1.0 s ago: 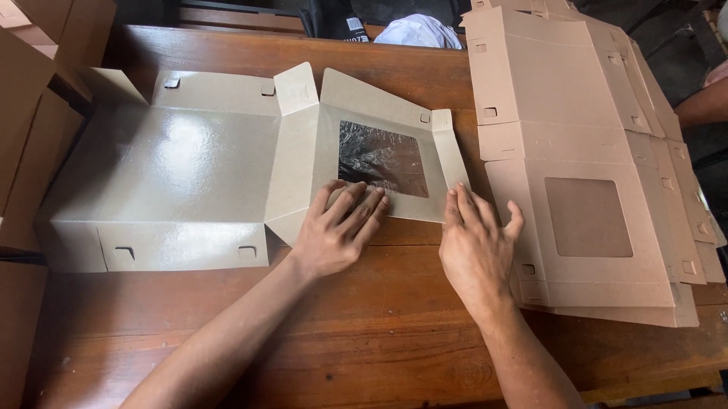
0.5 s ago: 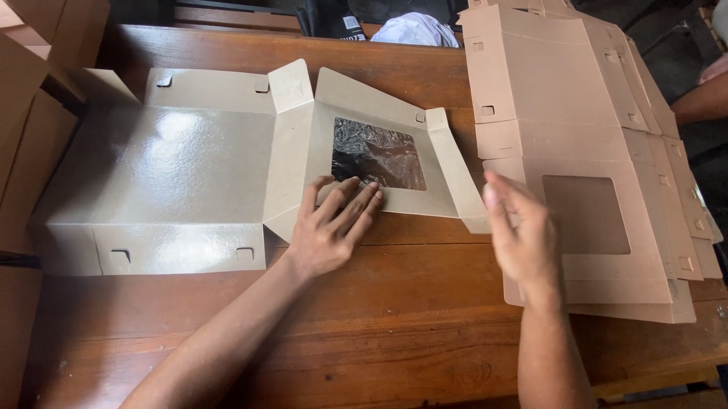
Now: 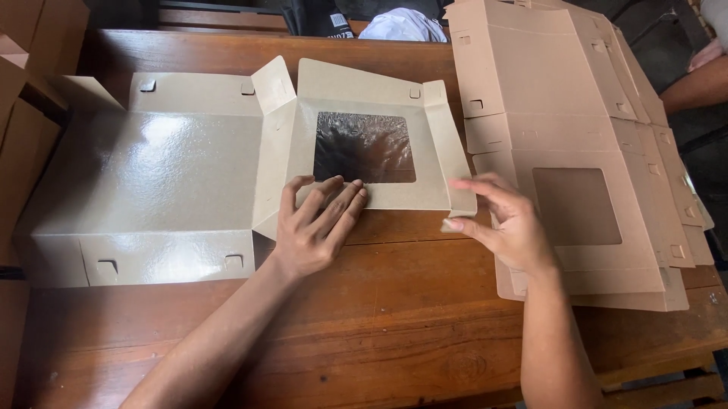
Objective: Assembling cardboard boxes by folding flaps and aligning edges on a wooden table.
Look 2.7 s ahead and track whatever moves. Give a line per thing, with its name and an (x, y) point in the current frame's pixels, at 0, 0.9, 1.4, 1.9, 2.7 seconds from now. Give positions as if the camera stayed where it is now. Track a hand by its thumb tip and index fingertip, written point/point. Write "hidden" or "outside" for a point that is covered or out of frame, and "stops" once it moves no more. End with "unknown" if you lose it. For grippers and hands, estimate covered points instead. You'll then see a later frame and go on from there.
left hand: (353, 207)/(365, 193) (359, 206)/(369, 196) (355, 204)/(368, 192) (357, 205)/(370, 195) (363, 215)/(374, 206)
right hand: (449, 225)/(452, 181) (445, 212)/(440, 192) (455, 213)/(452, 188) (439, 227)/(441, 190) (426, 215)/(420, 199)

